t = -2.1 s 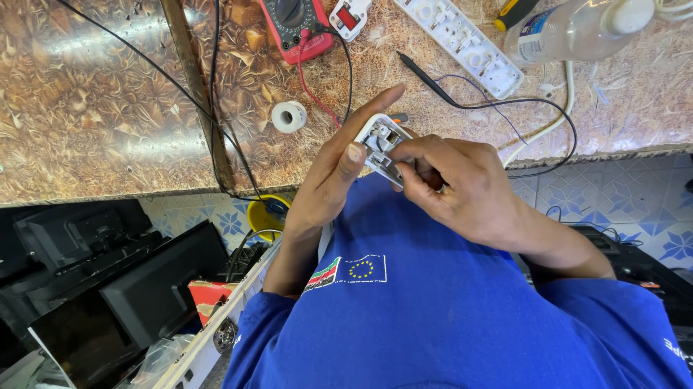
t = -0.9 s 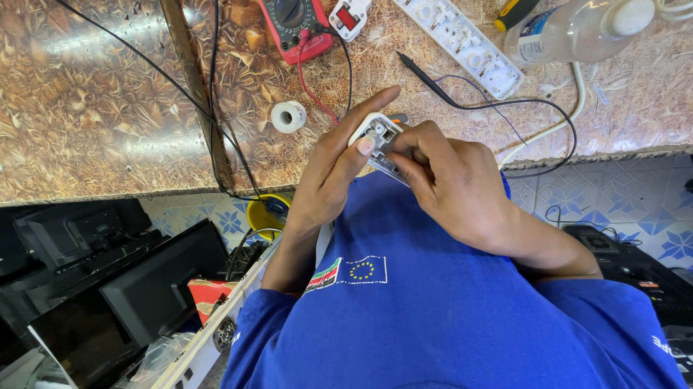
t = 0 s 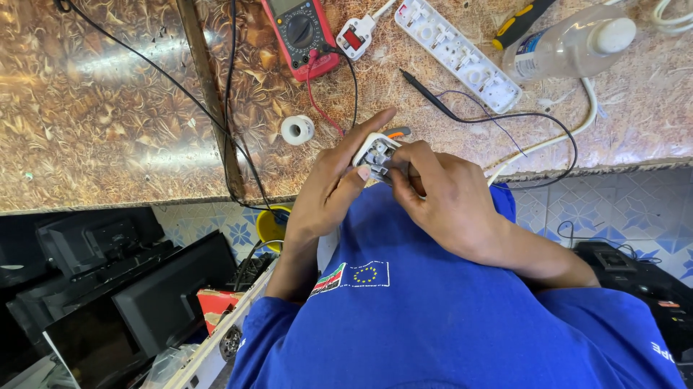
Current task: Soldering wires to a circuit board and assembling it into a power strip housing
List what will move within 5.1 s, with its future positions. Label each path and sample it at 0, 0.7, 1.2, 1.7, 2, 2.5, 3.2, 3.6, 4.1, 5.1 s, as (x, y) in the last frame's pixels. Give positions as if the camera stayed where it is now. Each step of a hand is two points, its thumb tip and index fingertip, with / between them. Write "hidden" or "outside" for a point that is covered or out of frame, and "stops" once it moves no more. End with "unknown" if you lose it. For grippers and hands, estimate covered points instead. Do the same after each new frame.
open white power strip housing: (392, 168) (391, 167) (393, 166) (403, 161) (411, 159) (411, 151) (408, 144) (410, 155) (406, 172) (408, 187)
thin metal contact strip: hidden hidden hidden (433, 161) (446, 151) hidden hidden hidden hidden (406, 173)
left hand: (369, 165)/(392, 111) (361, 166)/(386, 116) (367, 167)/(384, 114) (370, 155)/(384, 110) (363, 145)/(379, 107) (344, 126)/(362, 97) (332, 117)/(346, 90) (348, 128)/(367, 100) (361, 157)/(379, 116) (375, 172)/(389, 126)
right hand: (396, 172)/(400, 161) (396, 172)/(398, 163) (398, 169)/(399, 159) (435, 162)/(421, 159) (451, 150)/(440, 142) (465, 139)/(459, 136) (489, 137)/(485, 136) (454, 154)/(457, 144) (431, 167)/(439, 158) (424, 185)/(428, 172)

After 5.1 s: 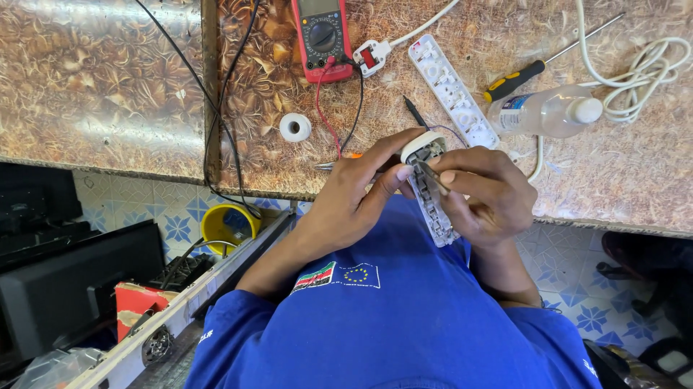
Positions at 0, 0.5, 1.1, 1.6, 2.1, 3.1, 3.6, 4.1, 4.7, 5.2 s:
left hand: (407, 170)/(422, 133) (408, 173)/(425, 134) (409, 183)/(431, 132) (416, 184)/(436, 134) (414, 181)/(430, 131) (413, 179)/(428, 129) stops
right hand: (447, 190)/(450, 180) (440, 176)/(437, 180) (426, 191)/(432, 190) (433, 181)/(435, 192) (427, 192)/(442, 199) (427, 183)/(438, 197) (436, 176)/(450, 178) (442, 172)/(434, 161) (444, 177)/(445, 171) (449, 184)/(446, 171)

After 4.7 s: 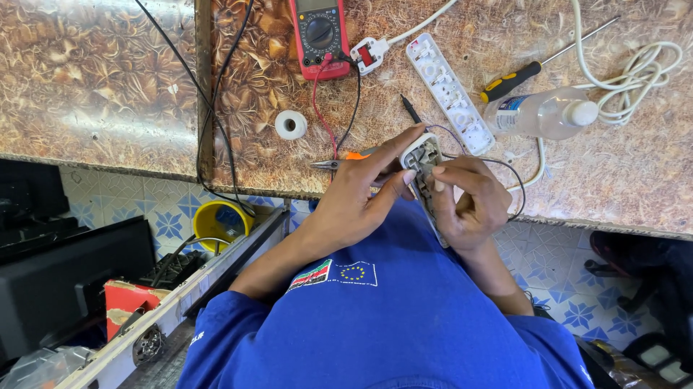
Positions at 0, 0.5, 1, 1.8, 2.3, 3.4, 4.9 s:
right hand: (440, 179)/(441, 172) (445, 186)/(442, 173) (442, 179)/(438, 173) (435, 177)/(434, 174) (430, 175)/(426, 169) (438, 164)/(427, 161) (442, 167)/(433, 165)

